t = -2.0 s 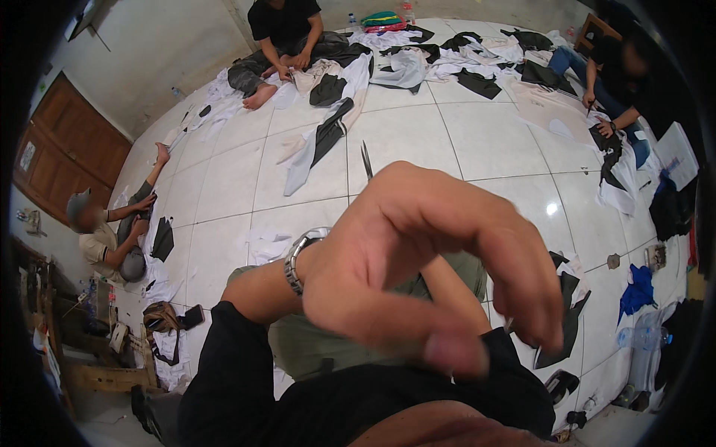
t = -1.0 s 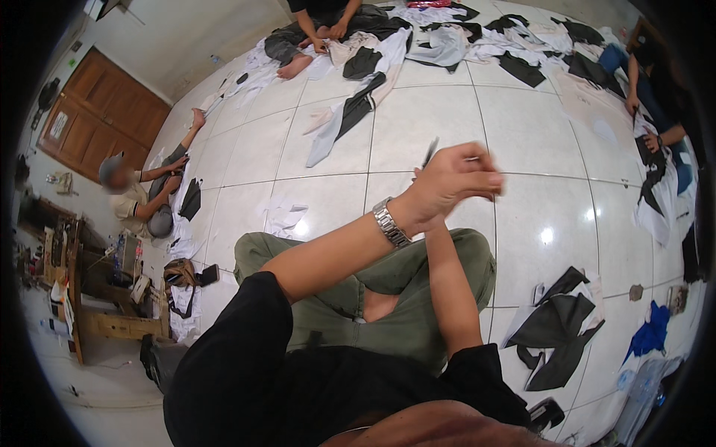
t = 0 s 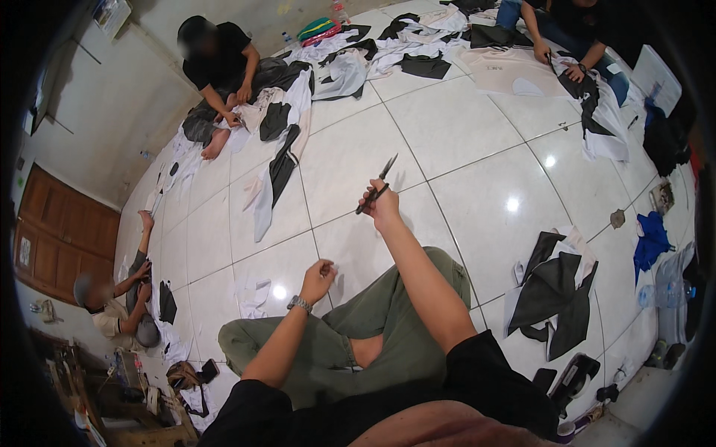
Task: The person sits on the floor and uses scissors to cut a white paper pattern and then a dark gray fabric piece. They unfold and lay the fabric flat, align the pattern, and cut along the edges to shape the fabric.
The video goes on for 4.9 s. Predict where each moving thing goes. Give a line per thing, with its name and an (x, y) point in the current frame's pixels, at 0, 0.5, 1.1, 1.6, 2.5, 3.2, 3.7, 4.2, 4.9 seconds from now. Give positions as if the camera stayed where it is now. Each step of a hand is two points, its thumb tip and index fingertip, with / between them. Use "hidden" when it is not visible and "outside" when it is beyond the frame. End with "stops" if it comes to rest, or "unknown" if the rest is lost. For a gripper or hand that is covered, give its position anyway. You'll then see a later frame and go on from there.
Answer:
black tailor's scissors: (377, 184) (401, 182) (416, 183) (422, 185) (467, 186) (486, 282) stops
dark gray and white printed fabric sheet: (414, 50) (414, 50) (420, 66) (417, 91) (361, 219) (206, 269) (203, 262) (230, 243) (250, 153)
left hand: (335, 270)/(332, 265) (396, 119)/(388, 114) (442, 85)/(439, 74) (379, 172)/(377, 168) (339, 295)/(335, 289) (144, 230)/(142, 201) (86, 241)/(89, 224) (72, 229)/(76, 222) (49, 216)/(50, 208)
right hand: (372, 180)/(370, 188) (393, 182)/(393, 188) (388, 198)/(384, 201) (416, 187)/(409, 192) (461, 181)/(462, 192) (404, 261)/(421, 225) (274, 319)/(273, 278) (380, 62)/(377, 62) unknown

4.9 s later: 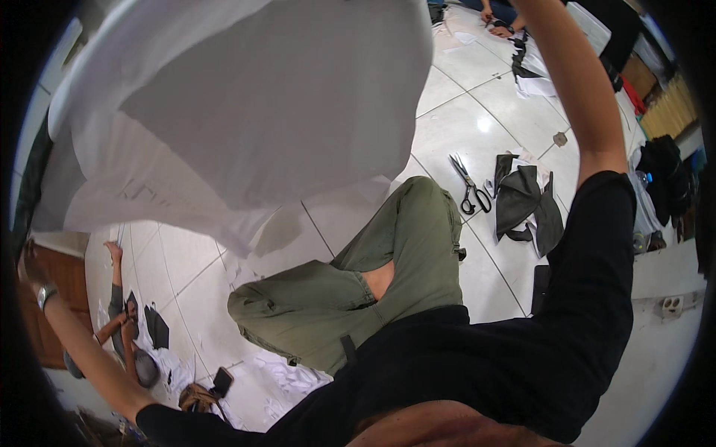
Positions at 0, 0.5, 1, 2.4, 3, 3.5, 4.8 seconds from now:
dark gray and white printed fabric sheet: (246, 117) (303, 216) (364, 209) (313, 190) (397, 214) (386, 201) (298, 142)
right hand: outside (340, 176)/(334, 163) (419, 161)/(429, 147) outside (551, 76)/(531, 66) (598, 21)/(586, 0) (470, 1)/outside

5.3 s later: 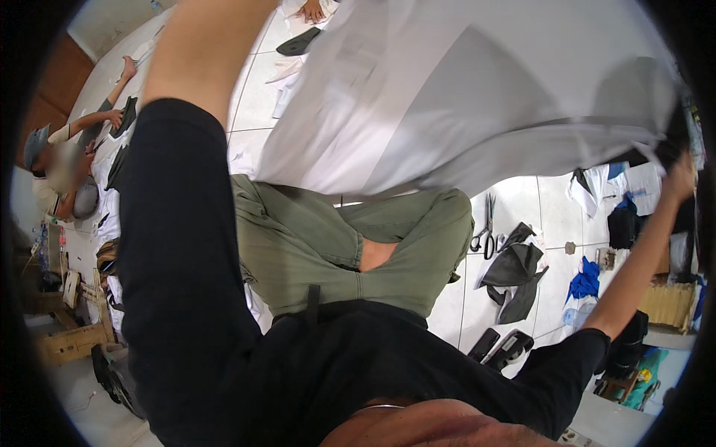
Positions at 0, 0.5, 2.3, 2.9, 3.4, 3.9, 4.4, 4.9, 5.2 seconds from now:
dark gray and white printed fabric sheet: (470, 101) (573, 143) (300, 160) (290, 89) (394, 30) (333, 97) (342, 118) (335, 116) (345, 113)
right hand: (666, 130)/(667, 130) (644, 280)/(654, 262) (463, 186)/(470, 186) (640, 121)/(634, 109) (632, 77)/(635, 82) (526, 163)/(529, 166) (471, 194)/(474, 198) (486, 126)/(491, 125) (527, 124)/(527, 121)

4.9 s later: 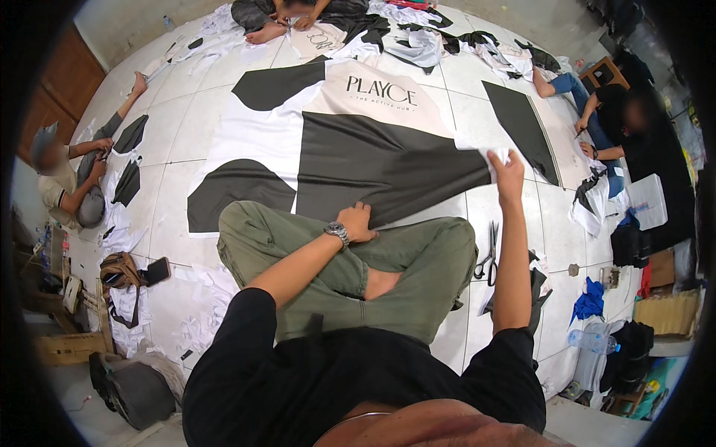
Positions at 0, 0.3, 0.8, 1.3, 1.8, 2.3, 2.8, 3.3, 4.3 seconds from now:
black tailor's scissors: (490, 256) (490, 256) (490, 256) (490, 256) (490, 256) (490, 256) (490, 256) (498, 239) (474, 292)
dark gray and white printed fabric sheet: (341, 145) (351, 142) (358, 154) (374, 137) (404, 17) (376, 129) (359, 148) (360, 154) (354, 152)
left hand: (372, 235)/(365, 212) (315, 191)/(318, 182) (176, 135)/(186, 134) (261, 17)/(258, 22) (162, 3)/outside (271, 191)/(270, 188) (280, 209)/(279, 207) (286, 211)/(284, 205) (271, 201)/(266, 195)
right hand: (488, 155)/(493, 153) (527, 151)/(528, 147) (600, 192)/(601, 178) (540, 92)/(539, 88) (617, 76)/(620, 66) (483, 190)/(486, 181) (472, 215)/(473, 206) (487, 245)/(498, 236) (475, 280)/(489, 277)

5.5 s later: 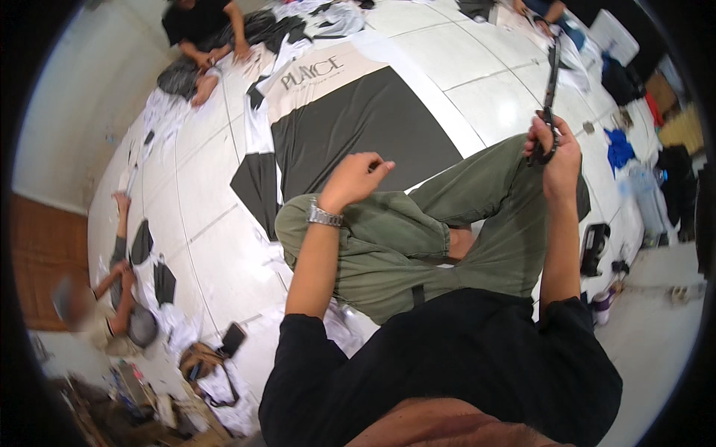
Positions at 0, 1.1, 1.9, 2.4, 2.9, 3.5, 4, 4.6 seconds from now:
black tailor's scissors: (548, 106) (521, 138) (493, 144) (472, 144) (458, 143) stops
dark gray and white printed fabric sheet: (341, 129) (341, 129) (356, 153) (366, 158) (366, 157) (371, 163) stops
left hand: (392, 166)/(379, 170) (466, 197)/(452, 188) (452, 167)/(450, 165) (455, 164)/(454, 162) (463, 163)/(461, 159) stops
right hand: (537, 117)/(538, 113) (475, 151)/(476, 159) (488, 168)/(496, 188) (484, 166)/(494, 185) (482, 171)/(492, 185) (481, 172)/(492, 184) (483, 177)/(494, 187) (485, 182)/(496, 190)

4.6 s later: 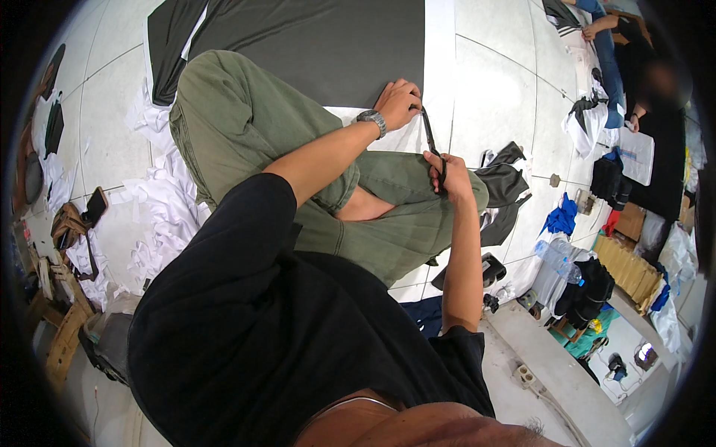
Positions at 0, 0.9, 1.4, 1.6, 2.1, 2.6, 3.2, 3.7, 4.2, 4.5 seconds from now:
black tailor's scissors: (432, 146) (432, 142) (433, 142) (432, 142) (432, 138) (433, 140) (432, 135) (431, 133) (431, 133) (431, 127)
right hand: (426, 152)/(431, 167) (428, 141)/(431, 158) (425, 141)/(431, 157) (424, 144)/(431, 159) (426, 141)/(432, 157) (425, 142)/(431, 157) (425, 134)/(429, 150) (423, 133)/(428, 148) (419, 135)/(427, 147) (421, 129)/(428, 142)

